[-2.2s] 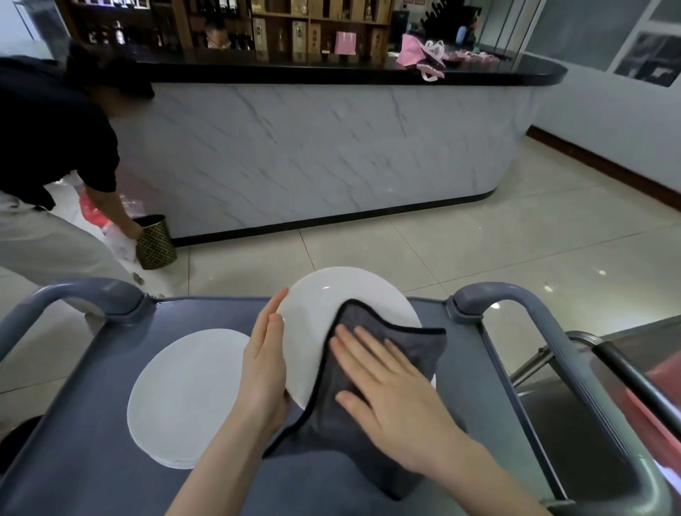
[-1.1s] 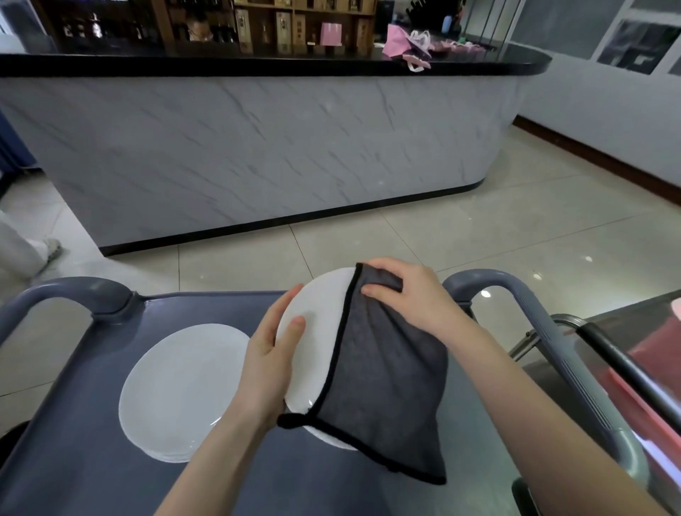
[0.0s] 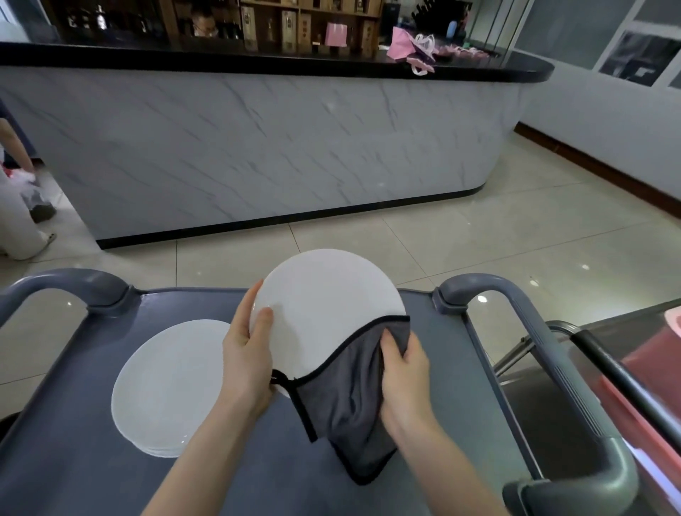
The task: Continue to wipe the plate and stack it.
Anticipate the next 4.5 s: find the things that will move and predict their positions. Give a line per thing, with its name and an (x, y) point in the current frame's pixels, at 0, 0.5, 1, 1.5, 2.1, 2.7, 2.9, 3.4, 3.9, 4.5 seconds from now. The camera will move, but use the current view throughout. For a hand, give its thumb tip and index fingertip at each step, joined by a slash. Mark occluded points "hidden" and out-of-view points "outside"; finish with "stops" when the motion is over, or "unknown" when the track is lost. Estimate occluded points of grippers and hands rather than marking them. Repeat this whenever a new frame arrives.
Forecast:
white round plate: (330, 330) (345, 359) (341, 371) (336, 342) (346, 326) (340, 329) (336, 326) (345, 350) (349, 375) (343, 314)
gray and purple cloth: (353, 396) (378, 390) (365, 392) (361, 379) (358, 384) (365, 373) (360, 386) (365, 368) (367, 390) (368, 378)
left hand: (266, 307)/(271, 276) (310, 308)/(308, 292) (320, 315)/(327, 318) (290, 299)/(299, 301) (305, 317)/(315, 321) (301, 297)/(304, 296) (296, 303)/(295, 302) (321, 308)/(321, 306) (332, 321)/(335, 335) (296, 279)/(301, 298)
right hand: (380, 327)/(372, 324) (380, 293)/(380, 304) (354, 306)/(366, 316) (379, 298)/(372, 297) (398, 310)/(390, 304) (389, 304)/(382, 299) (387, 323)/(377, 317) (385, 293)/(382, 303) (359, 313)/(360, 314) (398, 308)/(388, 307)

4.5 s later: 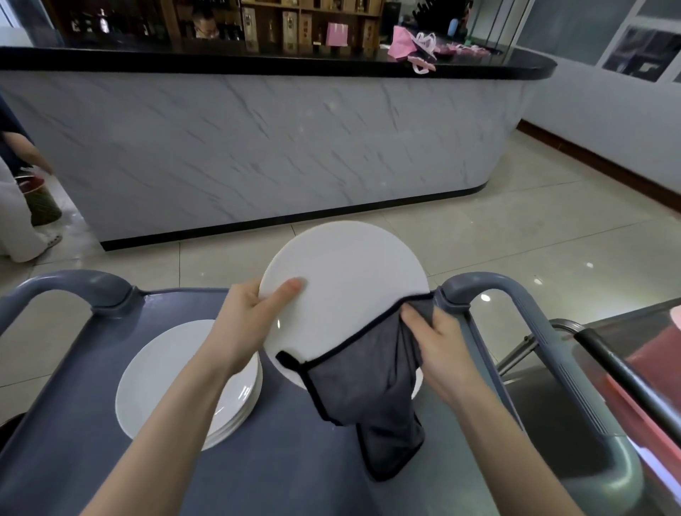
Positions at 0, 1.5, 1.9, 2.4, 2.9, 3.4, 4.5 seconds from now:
white round plate: (345, 314) (342, 371) (352, 345) (349, 352) (350, 379) (345, 373) (355, 319)
gray and purple cloth: (370, 378) (353, 397) (361, 393) (362, 380) (359, 392) (366, 404) (367, 368)
left hand: (298, 279)/(303, 298) (324, 323)/(314, 347) (312, 317)/(317, 337) (325, 302)/(323, 321) (337, 324)/(332, 340) (340, 335)/(316, 347) (326, 333)/(311, 280)
right hand: (400, 308)/(390, 306) (370, 318)/(366, 323) (406, 304)/(398, 304) (386, 292)/(383, 297) (354, 318)/(373, 332) (354, 329)/(365, 334) (333, 356)/(328, 320)

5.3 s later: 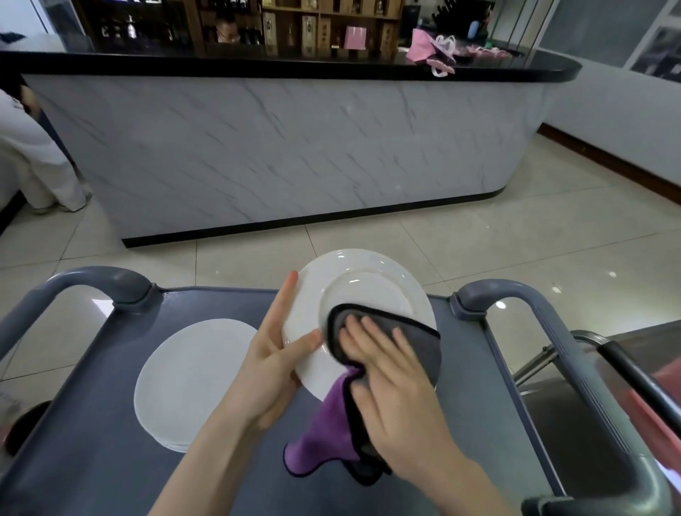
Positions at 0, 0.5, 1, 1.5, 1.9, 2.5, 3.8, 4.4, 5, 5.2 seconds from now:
white round plate: (360, 327) (363, 332) (360, 344) (354, 347) (337, 324) (358, 309) (366, 367) (351, 340) (384, 348) (400, 353)
gray and purple cloth: (367, 392) (370, 388) (364, 387) (365, 377) (377, 391) (353, 399) (400, 393) (368, 410) (434, 464) (435, 458)
left hand: (324, 337)/(303, 274) (329, 345)/(299, 282) (336, 353)/(320, 283) (326, 354)/(302, 285) (303, 337)/(280, 272) (324, 319)/(302, 270) (333, 365)/(321, 297) (320, 345)/(296, 287) (348, 337)/(351, 312) (361, 336)/(366, 322)
right hand: (357, 368)/(347, 328) (345, 369)/(334, 327) (337, 323)/(320, 286) (342, 307)/(329, 276) (392, 334)/(389, 291) (334, 401)/(326, 350) (373, 311)/(352, 281) (390, 362)/(381, 327) (429, 422)/(433, 362) (471, 384)/(461, 356)

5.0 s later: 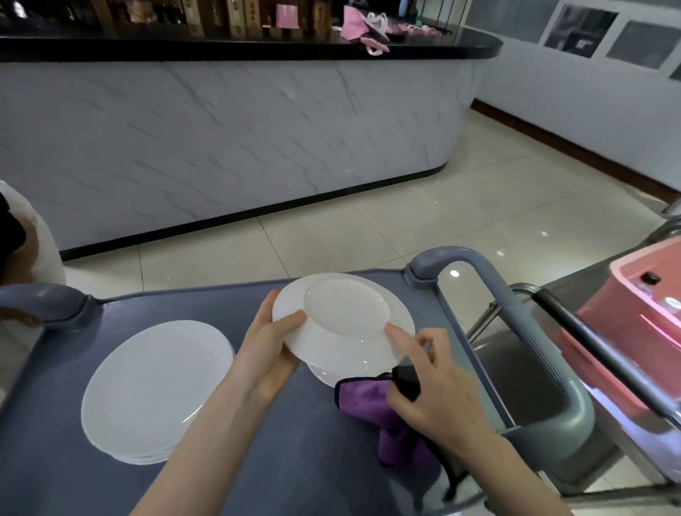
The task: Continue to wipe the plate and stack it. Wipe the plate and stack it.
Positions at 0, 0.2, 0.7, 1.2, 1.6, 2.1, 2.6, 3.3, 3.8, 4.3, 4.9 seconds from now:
white round plate: (343, 322) (359, 324) (401, 324) (358, 333) (349, 336) (353, 343) stops
gray and purple cloth: (399, 420) (400, 414) (448, 409) (420, 409) (412, 412) (412, 418) (411, 413) (308, 426) (288, 435) (293, 425) (367, 345)
white round plate: (159, 389) (159, 389) (159, 389) (159, 389) (159, 389) (159, 389) (159, 389) (159, 389) (162, 383) (195, 363) (289, 330)
left hand: (306, 317)/(307, 293) (320, 315)/(324, 301) (341, 322)/(345, 315) (305, 339)/(308, 334) (303, 344)/(307, 338) (307, 352)/(303, 360) (309, 349)/(303, 358) (114, 406)/(103, 388) (98, 417)/(91, 398) (137, 379)/(127, 363) (229, 312)/(227, 290)
right hand: (391, 383)/(390, 328) (425, 342)/(415, 318) (448, 320)/(475, 343) (405, 339)/(401, 317) (399, 344)/(382, 318) (402, 351)/(387, 328) (394, 336)/(397, 315) (229, 363)/(236, 348) (220, 367)/(232, 353) (252, 357)/(249, 351) (368, 273)/(360, 241)

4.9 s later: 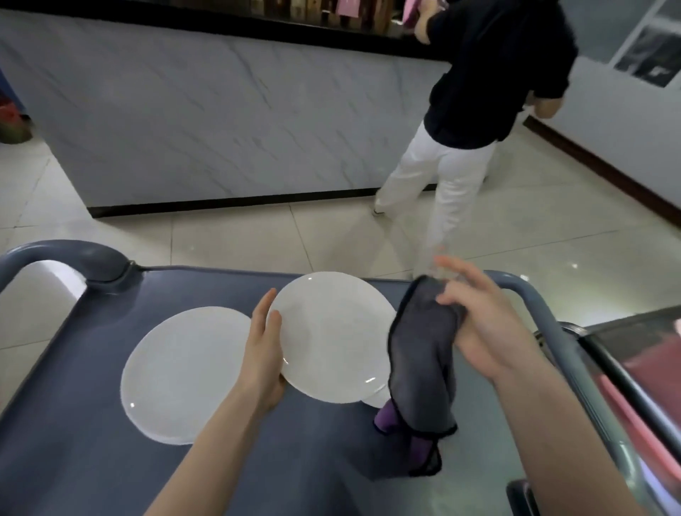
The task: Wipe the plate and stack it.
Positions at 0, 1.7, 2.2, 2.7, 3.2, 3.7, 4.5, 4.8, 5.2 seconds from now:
gray and purple cloth: (421, 372) (371, 420) (383, 400) (385, 383) (365, 384) (392, 385) (414, 390) (379, 397) (435, 394)
white round plate: (334, 337) (348, 347) (342, 344) (352, 347) (365, 349) (347, 350) (362, 361) (364, 340) (378, 375)
left hand: (276, 307)/(276, 284) (280, 313)/(287, 286) (271, 308)/(283, 282) (281, 312)/(291, 288) (295, 311)/(306, 282) (274, 310)/(285, 282) (297, 293)/(315, 273) (293, 292)/(307, 269) (330, 294)/(351, 280)
right hand: (433, 296)/(430, 259) (364, 359)/(356, 332) (376, 315)/(371, 294) (361, 290)/(352, 274) (354, 312)/(343, 288) (383, 332)/(399, 301) (392, 310)/(394, 296) (396, 334)/(399, 323) (397, 310)/(394, 300)

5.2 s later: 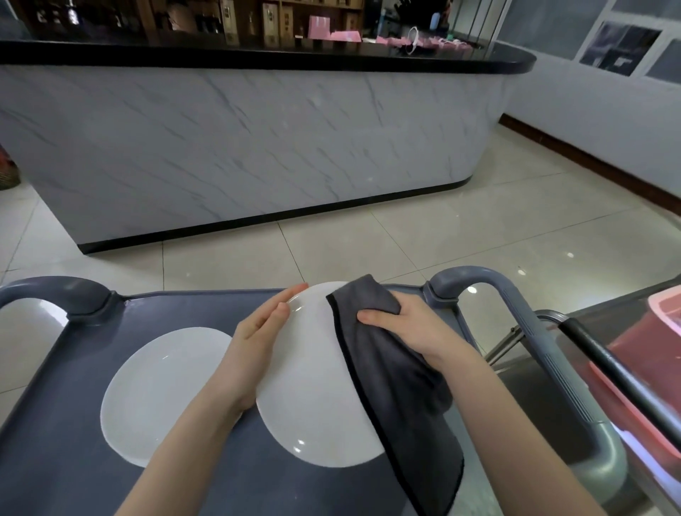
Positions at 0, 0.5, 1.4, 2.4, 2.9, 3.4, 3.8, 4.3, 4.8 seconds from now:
gray and purple cloth: (399, 388) (355, 407) (366, 371) (409, 396) (347, 397) (377, 407) (386, 399) (351, 396) (394, 399)
white round plate: (338, 375) (330, 359) (336, 343) (339, 386) (335, 350) (335, 375) (338, 383) (333, 354) (334, 383)
left hand: (289, 302)/(308, 286) (271, 306)/(286, 286) (295, 318)/(296, 309) (330, 327)/(336, 322) (296, 328)/(296, 324) (303, 331)/(310, 328) (313, 330)/(320, 323) (298, 330)/(296, 330) (312, 337)/(317, 341)
right hand: (358, 311)/(355, 302) (368, 341)/(367, 330) (375, 315)/(375, 308) (360, 334)/(359, 331) (373, 327)/(373, 325) (373, 342)/(372, 335) (370, 343)/(369, 335) (380, 337)/(376, 338) (353, 328)/(353, 321)

